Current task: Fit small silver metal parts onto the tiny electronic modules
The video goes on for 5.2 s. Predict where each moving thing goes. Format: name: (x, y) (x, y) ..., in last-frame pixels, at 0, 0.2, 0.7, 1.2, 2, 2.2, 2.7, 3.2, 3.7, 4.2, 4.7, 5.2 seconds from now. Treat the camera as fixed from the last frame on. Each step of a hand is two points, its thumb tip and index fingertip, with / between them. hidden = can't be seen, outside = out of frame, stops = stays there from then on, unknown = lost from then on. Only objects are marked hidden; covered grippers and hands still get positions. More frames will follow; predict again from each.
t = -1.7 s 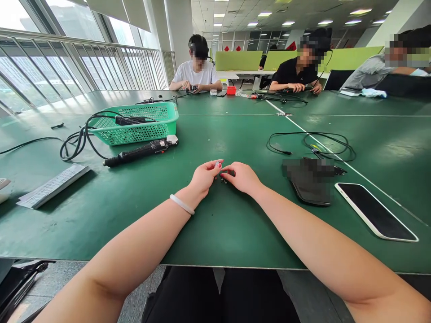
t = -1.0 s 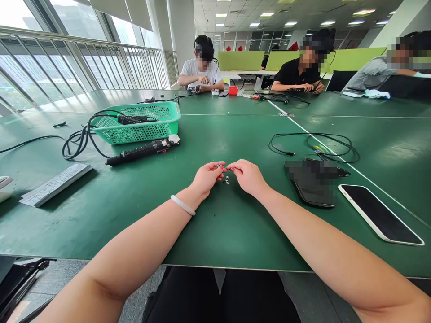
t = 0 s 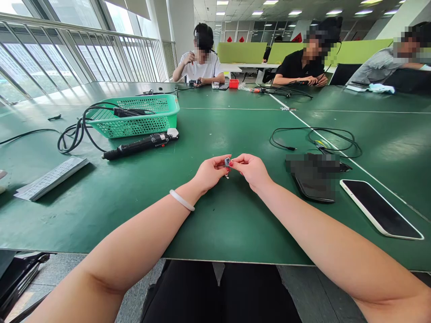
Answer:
tiny electronic module: (227, 162) (227, 163) (227, 162) (228, 161) (227, 160) (227, 160) (212, 155) (214, 158) (215, 157) (223, 162) stops
left hand: (231, 171)/(233, 156) (232, 171)/(233, 156) (231, 169)/(232, 155) (232, 169)/(232, 155) (231, 166)/(232, 156) (232, 165)/(233, 156) (212, 155)/(210, 152) (213, 159)/(215, 153) (212, 158)/(215, 155) (225, 165)/(223, 160) stops
right hand: (226, 162)/(233, 164) (226, 161)/(232, 163) (228, 160)/(232, 163) (227, 160)/(232, 163) (229, 159)/(228, 161) (229, 159)/(229, 160) (219, 175)/(215, 173) (224, 167)/(221, 172) (224, 169)/(222, 174) (231, 160)/(230, 164) stops

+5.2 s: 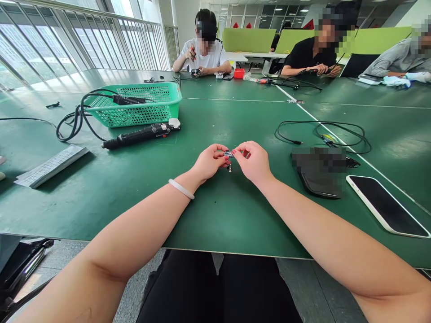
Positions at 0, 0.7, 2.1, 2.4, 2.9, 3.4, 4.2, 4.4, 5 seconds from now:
tiny electronic module: (228, 153) (223, 151) (223, 152) (229, 158) (221, 149) (217, 147) (225, 155) stops
left hand: (229, 157)/(227, 152) (222, 152)/(222, 149) (222, 153)/(222, 151) (229, 159)/(229, 157) (220, 151)/(218, 148) (217, 149)/(216, 147) (227, 158)/(225, 154) (228, 158)/(226, 155) (227, 152)/(225, 153)
right hand: (235, 151)/(234, 155) (236, 155)/(232, 155) (235, 164)/(233, 168) (240, 153)/(235, 158) (237, 157)/(231, 157) (225, 158)/(222, 159) (230, 153)/(227, 156) (230, 152)/(226, 154) (234, 151)/(228, 150)

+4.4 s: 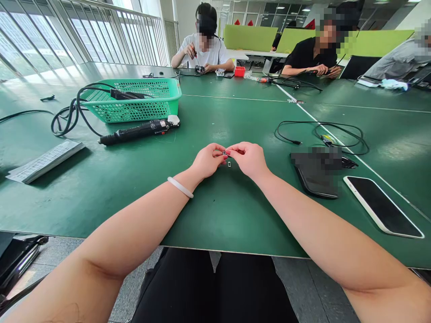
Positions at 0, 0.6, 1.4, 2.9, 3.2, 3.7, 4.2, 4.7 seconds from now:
small silver metal bracket: (229, 164) (229, 164) (229, 164) (231, 163) (230, 162) (230, 162) (229, 161) (228, 155)
right hand: (229, 151)/(226, 152) (233, 150)/(228, 148) (235, 148)/(225, 139) (237, 160)/(230, 159) (234, 160)/(229, 159) (232, 159)/(235, 164) (234, 160)/(232, 163) (234, 153)/(231, 156)

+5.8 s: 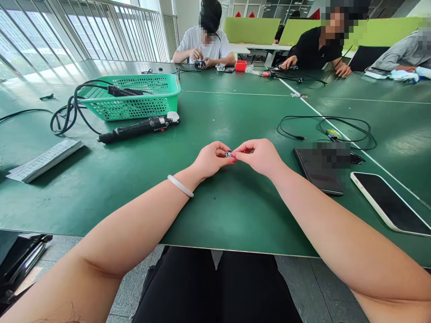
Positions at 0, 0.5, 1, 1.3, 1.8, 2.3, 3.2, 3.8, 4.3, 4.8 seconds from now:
left hand: (237, 161)/(229, 154) (235, 152)/(226, 149) (234, 151)/(226, 149) (234, 152)/(226, 150) (234, 152)/(228, 149) (235, 152)/(228, 149) (229, 151)/(229, 146) stops
right hand: (233, 155)/(233, 156) (231, 151)/(230, 144) (232, 152)/(228, 148) (233, 152)/(228, 148) (233, 152)/(229, 148) (233, 153)/(229, 147) (233, 151)/(231, 143) (233, 152)/(230, 145) stops

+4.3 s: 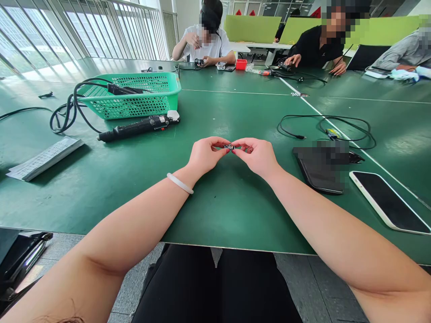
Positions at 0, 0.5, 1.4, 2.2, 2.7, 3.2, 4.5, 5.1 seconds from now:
tiny electronic module: (230, 147) (229, 147) (230, 147) (229, 146) (227, 149) (227, 149) (226, 149) (210, 150)
left hand: (228, 150)/(229, 146) (229, 151)/(229, 146) (230, 151)/(229, 147) (228, 151)/(228, 142) (225, 153)/(227, 146) (225, 154)/(224, 142) (226, 141)/(231, 143) (214, 154)/(217, 150)

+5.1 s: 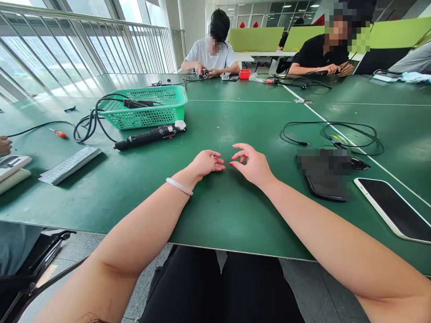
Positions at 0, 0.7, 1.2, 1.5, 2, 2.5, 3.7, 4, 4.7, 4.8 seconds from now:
tiny electronic module: (214, 157) (144, 163) (149, 164) (149, 165) (148, 164) (151, 170) (221, 167) (229, 162) (230, 159) (230, 157)
small silver metal bracket: hidden hidden hidden hidden (167, 164) (167, 164) (216, 150) (225, 155) (229, 156) (229, 155)
left hand: (218, 161)/(221, 157) (149, 165)/(149, 162) (154, 168)/(150, 164) (154, 167)/(152, 164) (154, 166)/(155, 161) (158, 159)/(156, 158) (221, 149)/(222, 143) (224, 152)/(228, 148) (232, 160)/(233, 151) (233, 162)/(234, 151)
right hand: (231, 163)/(232, 148) (236, 160)/(234, 150) (236, 159)/(233, 150) (237, 159)/(233, 150) (236, 159)/(233, 150) (236, 159)/(233, 150) (227, 167)/(223, 170) (233, 156)/(232, 156) stops

